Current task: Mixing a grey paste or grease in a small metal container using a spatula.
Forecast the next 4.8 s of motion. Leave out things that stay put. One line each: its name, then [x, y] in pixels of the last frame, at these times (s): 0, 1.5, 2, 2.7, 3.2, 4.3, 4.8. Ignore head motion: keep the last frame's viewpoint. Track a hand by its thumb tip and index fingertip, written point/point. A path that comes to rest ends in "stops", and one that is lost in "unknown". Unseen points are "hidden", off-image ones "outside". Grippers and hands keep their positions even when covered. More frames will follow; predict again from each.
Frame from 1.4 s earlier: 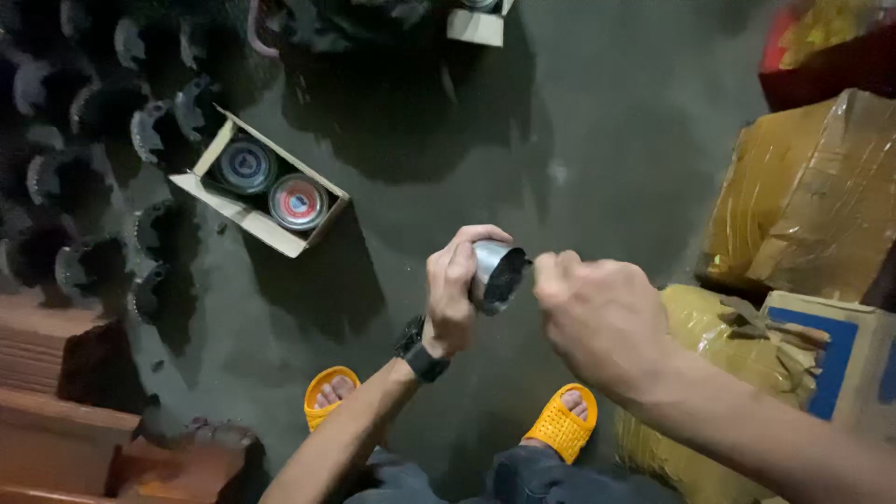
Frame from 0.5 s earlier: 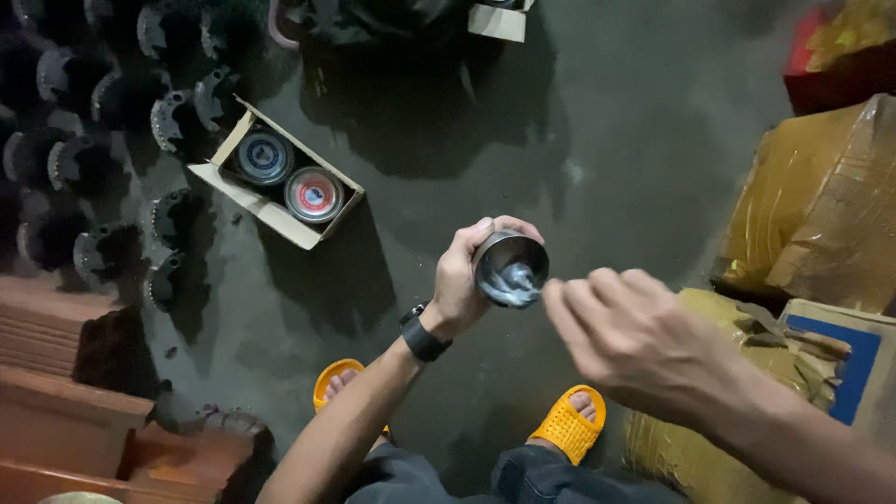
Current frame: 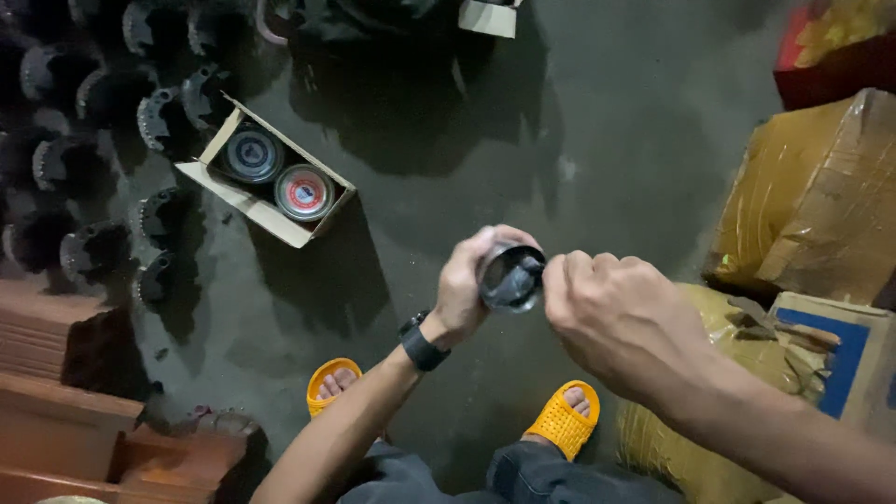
small metal cup of grey paste: [511, 277] [496, 256] [499, 246] [495, 246] [487, 250] stops
black-handled metal spatula: [542, 269] [527, 238] [502, 273] [508, 270] [514, 269] [506, 278] [524, 246]
left hand: [484, 230]/[531, 246] [472, 210]/[510, 230] [475, 198]/[516, 222] [468, 199]/[511, 220] [464, 205]/[506, 233] [457, 214]/[501, 232] [454, 241]/[483, 214]
right hand: [581, 298]/[589, 297] [550, 263]/[556, 262] [530, 303]/[532, 300] [531, 305]/[532, 301] [545, 291]/[545, 277] [540, 276]/[543, 258] [532, 258]/[527, 251]

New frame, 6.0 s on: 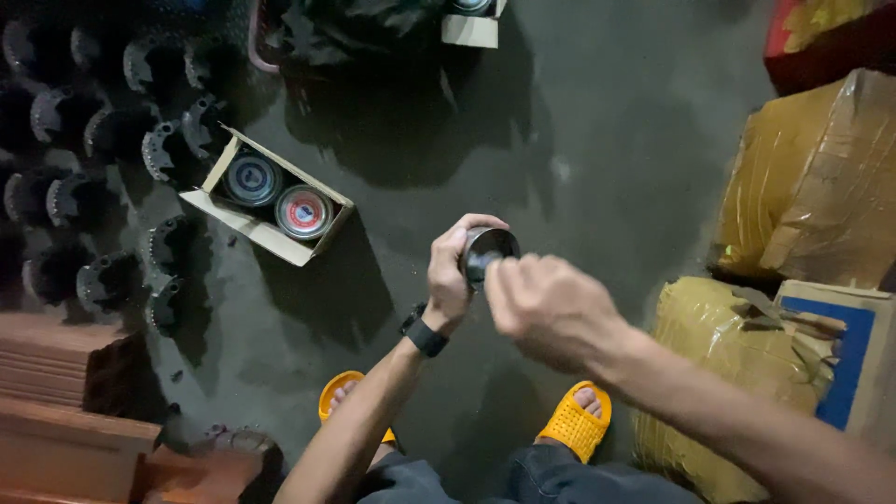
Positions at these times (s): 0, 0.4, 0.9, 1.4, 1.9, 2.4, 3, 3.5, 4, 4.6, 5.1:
small metal cup of grey paste: [487, 256] [480, 256] [489, 266] [495, 273] [489, 272] [488, 261] [497, 265] [492, 260] [495, 255] [497, 257] [480, 256]
black-handled metal spatula: [493, 262] [512, 256] [519, 261] [526, 266] [494, 277] [511, 240] [514, 252] [497, 283] [520, 235] [528, 253] [523, 262]
left hand: [458, 235]/[499, 228] [451, 235]/[487, 221] [463, 240]/[503, 238] [473, 234]/[521, 250] [457, 234]/[502, 241] [457, 224]/[500, 234] [471, 224]/[515, 240] [468, 220]/[510, 240] [470, 213]/[512, 232] [466, 215]/[513, 234] [457, 216]/[507, 243]
right hand: [515, 291]/[518, 283] [519, 276]/[534, 276] [521, 297]/[521, 287] [563, 296]/[551, 269] [506, 298]/[518, 297] [525, 262]/[542, 262] [530, 284]/[540, 276] [522, 315]/[526, 312] [520, 254]/[544, 265] [531, 267]/[553, 275] [550, 287]/[535, 253]

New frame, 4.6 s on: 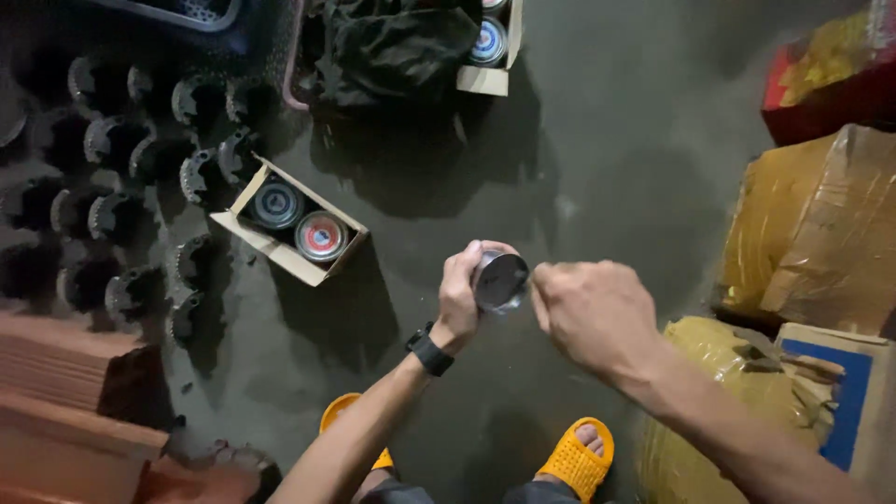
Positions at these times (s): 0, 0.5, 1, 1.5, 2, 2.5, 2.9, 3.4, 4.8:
small metal cup of grey paste: [500, 281] [483, 280] [484, 281] [481, 282] [477, 285] [480, 279] [479, 282] [471, 283] [472, 283]
black-handled metal spatula: [529, 279] [523, 286] [506, 296] [505, 298] [527, 299] [530, 292] [523, 303] [550, 290] [549, 283]
left hand: [471, 241]/[515, 261] [462, 242]/[509, 268] [461, 246]/[491, 281] [458, 246]/[485, 276] [454, 248]/[489, 269] [456, 248]/[493, 278] [456, 246]/[482, 283] [447, 250]/[489, 273] [446, 241]/[478, 278]
right hand: [532, 291]/[552, 300] [549, 311]/[535, 278] [540, 322]/[508, 293] [533, 327]/[513, 298] [568, 323]/[538, 296] [534, 307]/[529, 286] [539, 320]/[527, 300] [565, 312]/[553, 286] [557, 301]/[554, 280]

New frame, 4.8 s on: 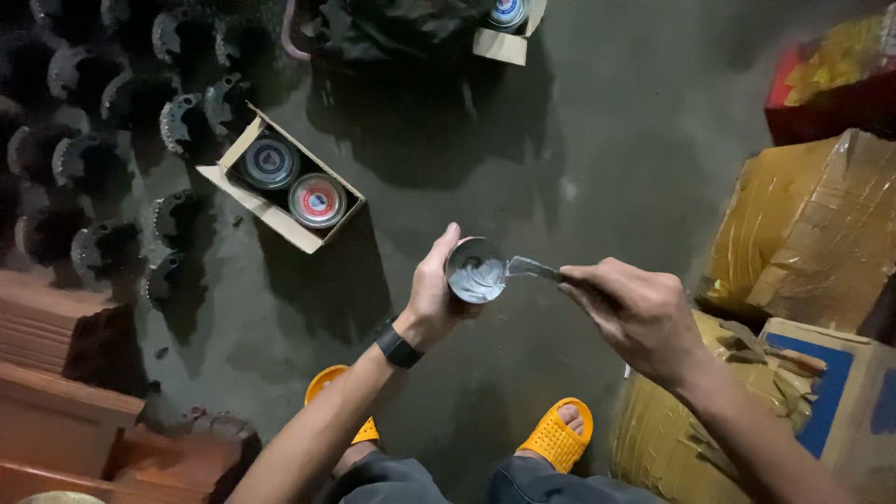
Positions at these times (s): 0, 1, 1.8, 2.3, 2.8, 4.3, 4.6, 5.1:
black-handled metal spatula: [560, 276] [558, 248] [538, 289] [532, 308] [547, 296] [523, 297] [545, 301] [517, 282]
left hand: [452, 225]/[483, 265] [455, 231]/[508, 267] [435, 239]/[492, 249] [432, 231]/[483, 244] [434, 235]/[482, 237] [436, 229]/[482, 235] [431, 229]/[478, 237] [435, 228]/[485, 243]
right hand: [567, 295]/[565, 273] [571, 262]/[574, 245] [543, 307]/[542, 287] [537, 323]/[535, 302] [561, 305]/[552, 294] [527, 307]/[527, 294] [553, 318]/[551, 301] [525, 299]/[522, 279]

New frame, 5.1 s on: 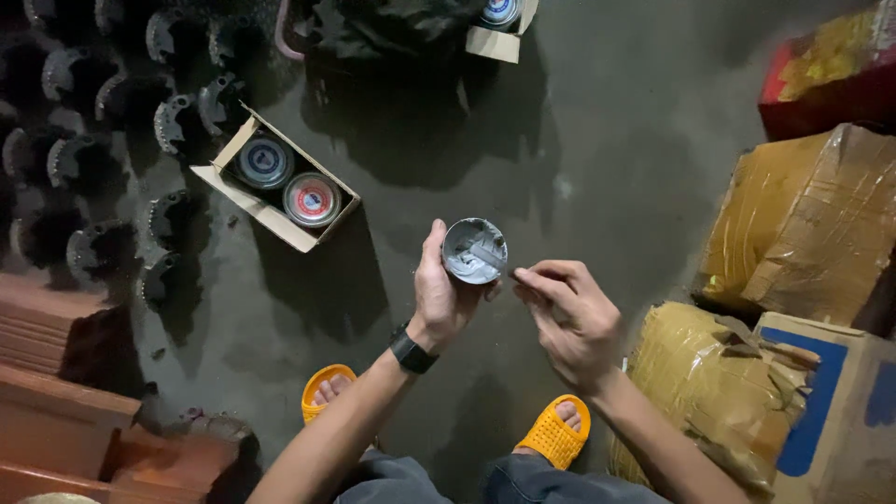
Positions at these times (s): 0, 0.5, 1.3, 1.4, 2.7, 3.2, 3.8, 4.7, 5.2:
small metal cup of grey paste: [473, 252] [464, 251] [473, 250] [471, 248] [468, 253] [466, 251] [457, 243] [451, 232] [446, 236]
black-handled metal spatula: [515, 274] [522, 283] [515, 280] [517, 281] [519, 291] [545, 291] [542, 294] [544, 289] [526, 288]
left hand: [433, 222]/[483, 236] [425, 216]/[470, 226] [435, 217]/[490, 242] [430, 215]/[484, 241] [426, 218]/[479, 244] [422, 214]/[475, 231] [410, 208]/[466, 229] [403, 204]/[459, 226] [400, 208]/[456, 231]
right hand: [523, 292]/[521, 271] [535, 303]/[526, 285] [519, 291]/[521, 278] [520, 293]/[521, 279] [526, 307]/[524, 292] [553, 302]/[547, 291] [552, 303]/[551, 295] [546, 293]/[550, 287] [534, 303]/[537, 291]

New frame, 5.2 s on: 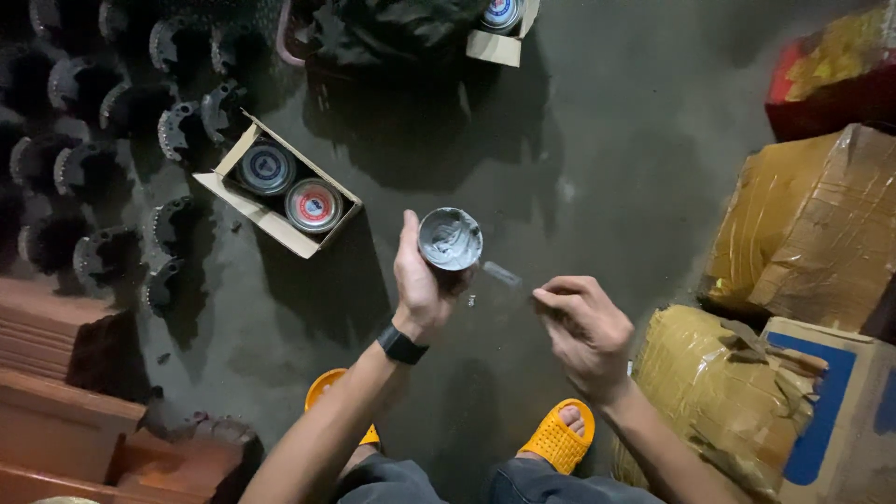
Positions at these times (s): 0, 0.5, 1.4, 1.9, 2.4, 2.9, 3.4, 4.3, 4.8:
small metal cup of grey paste: [449, 239] [463, 254] [474, 258] [448, 239] [481, 255] [464, 224] [498, 235] [478, 221] [478, 221]
black-handled metal spatula: [529, 291] [540, 284] [507, 298] [547, 294] [508, 288] [573, 291] [575, 277] [422, 74] [402, 76]
dark cloth rag: [395, 32] [395, 32] [395, 32] [395, 32] [395, 32] [395, 32] [395, 32] outside [388, 2]
left hand: [404, 212]/[459, 235] [422, 219]/[487, 234] [429, 225]/[471, 220] [403, 219]/[447, 219] [435, 221]/[480, 226] [469, 255]/[452, 200] [487, 262]/[493, 199] [373, 49]/[385, 38] [377, 56]/[378, 68]
right hand: [537, 306]/[540, 295] [544, 297]/[547, 285] [516, 316]/[513, 298] [554, 301]/[545, 294] [512, 300]/[510, 288] [576, 287]/[565, 289] [578, 272]/[567, 269] [422, 30]/[413, 40] [401, 79]/[408, 93]

